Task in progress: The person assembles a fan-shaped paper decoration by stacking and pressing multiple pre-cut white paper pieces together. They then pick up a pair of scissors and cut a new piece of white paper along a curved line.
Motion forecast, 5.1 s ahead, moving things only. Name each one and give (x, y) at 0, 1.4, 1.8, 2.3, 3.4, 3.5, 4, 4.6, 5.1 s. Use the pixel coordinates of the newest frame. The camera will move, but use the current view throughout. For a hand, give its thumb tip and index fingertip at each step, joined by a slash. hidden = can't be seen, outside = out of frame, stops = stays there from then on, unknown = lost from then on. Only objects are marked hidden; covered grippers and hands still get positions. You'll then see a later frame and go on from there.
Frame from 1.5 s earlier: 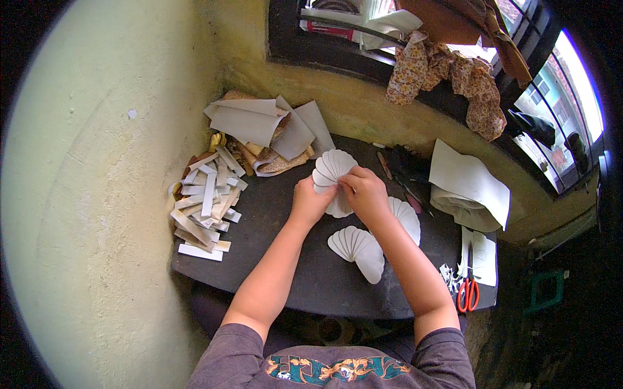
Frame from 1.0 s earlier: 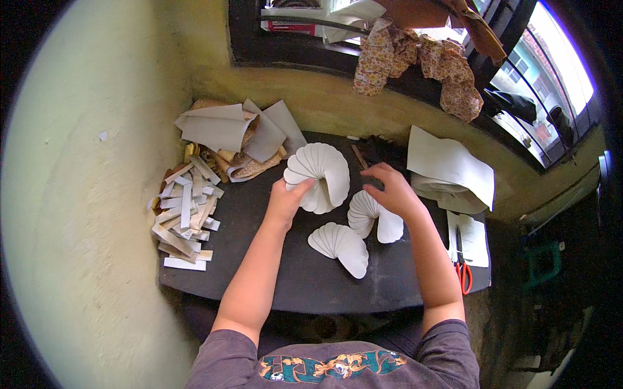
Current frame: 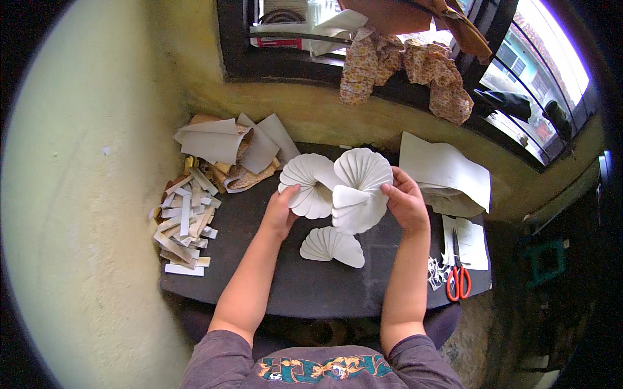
round white paper petal fan: (308, 185) (314, 199) (309, 189) (325, 196) (326, 191) (326, 192) (323, 187) (313, 185) (326, 192)
curled white paper petal fan: (360, 189) (361, 192) (349, 194) (372, 190) (369, 219) (370, 219) (361, 218) (342, 193) (347, 208)
left hand: (297, 186)/(303, 181) (302, 188)/(318, 184) (318, 202)/(320, 182) (314, 193)/(314, 178) (321, 205)/(324, 189) (323, 207)/(327, 192) (320, 203)/(320, 192) (315, 199)/(314, 187) (326, 209)/(331, 199)
right hand: (385, 185)/(383, 168) (376, 195)/(374, 172) (369, 201)/(367, 175) (384, 195)/(379, 171) (364, 209)/(346, 185) (363, 209)/(344, 185) (359, 209)/(339, 185) (354, 202)/(349, 179) (361, 208)/(352, 181)

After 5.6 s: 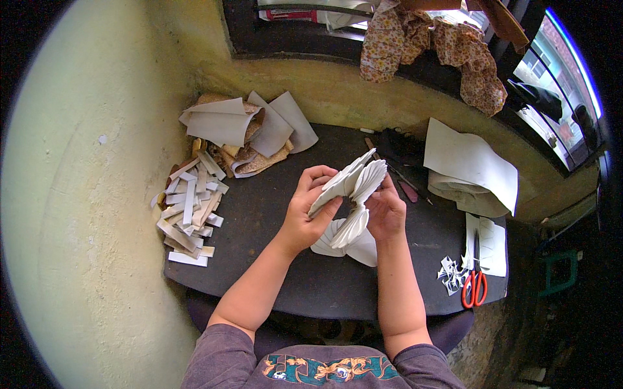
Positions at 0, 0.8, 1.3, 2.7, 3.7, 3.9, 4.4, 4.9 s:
round white paper petal fan: (340, 182) (333, 177) (328, 177) (335, 188) (331, 186) (329, 184) (330, 179) (335, 195)
curled white paper petal fan: (360, 202) (357, 192) (352, 190) (350, 205) (344, 210) (343, 208) (342, 206) (335, 197)
left hand: (340, 201)/(346, 190) (336, 198)/(339, 181) (339, 199)/(334, 180) (340, 207)/(343, 195) (343, 205)/(341, 185) (343, 205)/(337, 178) (338, 201)/(338, 183) (323, 185)/(329, 174)
right hand: (377, 197)/(372, 168) (373, 195)/(373, 167) (366, 195)/(368, 170) (364, 195)/(373, 172) (353, 186)/(356, 179) (350, 182)/(352, 175) (350, 175)/(352, 174) (384, 171)/(380, 161)

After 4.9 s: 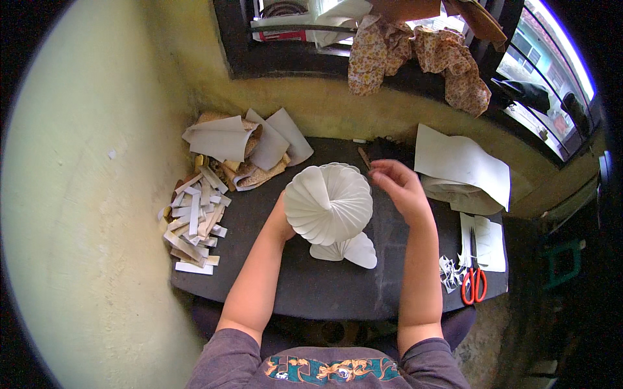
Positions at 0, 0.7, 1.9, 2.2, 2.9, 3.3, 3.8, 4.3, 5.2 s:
round white paper petal fan: (329, 202) (357, 169) (347, 178) stops
curled white paper petal fan: (329, 204) (344, 176) (349, 178) stops
small white paper petal fan: (345, 250) (345, 250) (345, 250) (345, 250) (345, 245) (351, 233) (365, 213) (366, 234) (406, 189)
left hand: (319, 194)/(323, 184) (292, 178)/(302, 173) (314, 195)/(318, 175) (313, 193)/(317, 173) (333, 236)/(324, 229) (336, 211)/(336, 205) (346, 219)/(348, 211) (359, 234)/(357, 231) (307, 168)/(300, 159)
right hand: (374, 177)/(371, 168) (375, 176)/(371, 165) (377, 200)/(371, 171) (382, 195)/(389, 176) (356, 243)/(357, 224) (361, 238)/(362, 227) (372, 215)/(372, 208) (362, 236)/(358, 225) (405, 187)/(399, 180)

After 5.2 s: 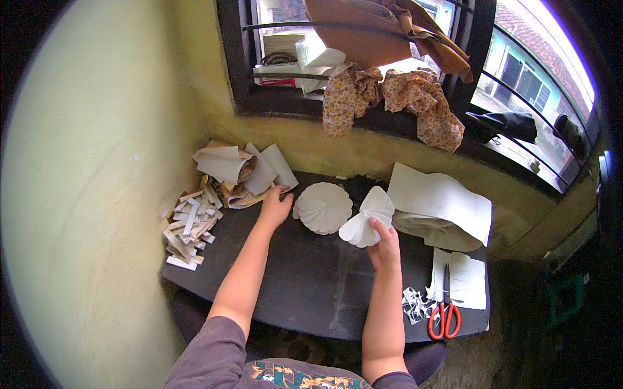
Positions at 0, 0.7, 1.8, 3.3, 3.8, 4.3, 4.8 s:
round white paper petal fan: (322, 208) (333, 207) (375, 228) (354, 242) (331, 244) stops
curled white paper petal fan: (324, 208) (340, 207) (380, 236) (354, 245) (333, 259) (329, 259) (327, 264)
small white paper petal fan: (369, 218) (381, 213) (416, 218) (404, 215) (395, 220) (365, 236) (366, 236)
left hand: (292, 197)/(289, 189) (313, 191)/(313, 188) (385, 213)/(379, 198) (330, 237)/(331, 231) (318, 250)/(317, 245) (295, 225)/(288, 216) (340, 219)/(339, 209)
right hand: (374, 218)/(371, 213) (390, 216)/(385, 208) (423, 222)/(414, 209) (415, 216)/(405, 206) (402, 220)/(395, 215) (369, 234)/(372, 216) (369, 234)/(374, 214)

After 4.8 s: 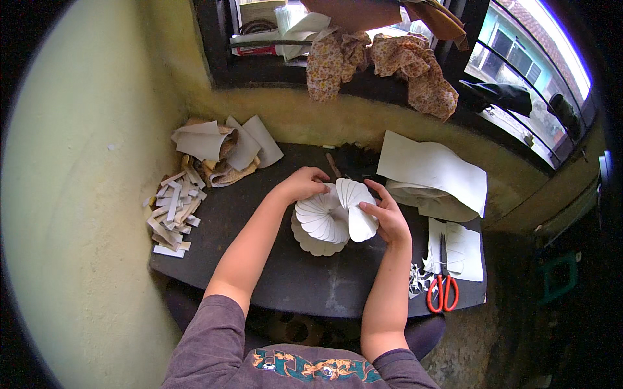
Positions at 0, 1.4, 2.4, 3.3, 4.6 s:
round white paper petal fan: (321, 219) (301, 218) stops
small white paper petal fan: (357, 207) (313, 216) stops
left hand: (329, 190)/(327, 180) (306, 209)/(308, 201) (308, 214)/(309, 203) stops
right hand: (361, 205)/(365, 184) (329, 218)/(340, 197) (330, 216)/(342, 191) (328, 219)/(341, 196) (327, 220)/(338, 197)

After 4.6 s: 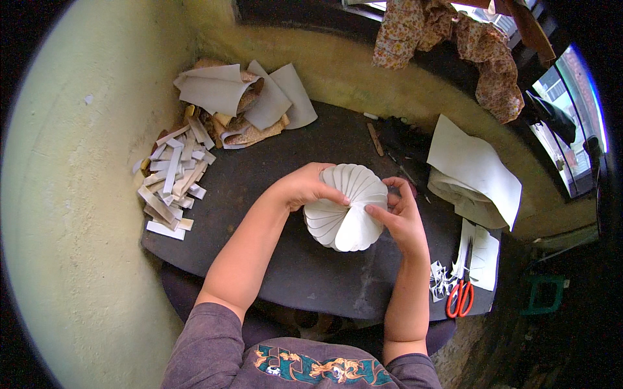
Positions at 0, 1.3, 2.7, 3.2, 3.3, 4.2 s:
round white paper petal fan: (342, 206) (346, 127) stops
small white paper petal fan: (358, 209) (353, 118) (342, 119) stops
left hand: (347, 205)/(352, 182) (330, 111)/(326, 109) (392, 251)/(394, 252) (446, 267)/(452, 258) (445, 259)/(446, 251) (446, 274)/(449, 266)
right hand: (368, 209)/(383, 182) (398, 181)/(393, 176) (477, 249)/(475, 238) (488, 278)/(492, 271) (482, 278)/(487, 271) (478, 270)/(485, 262)

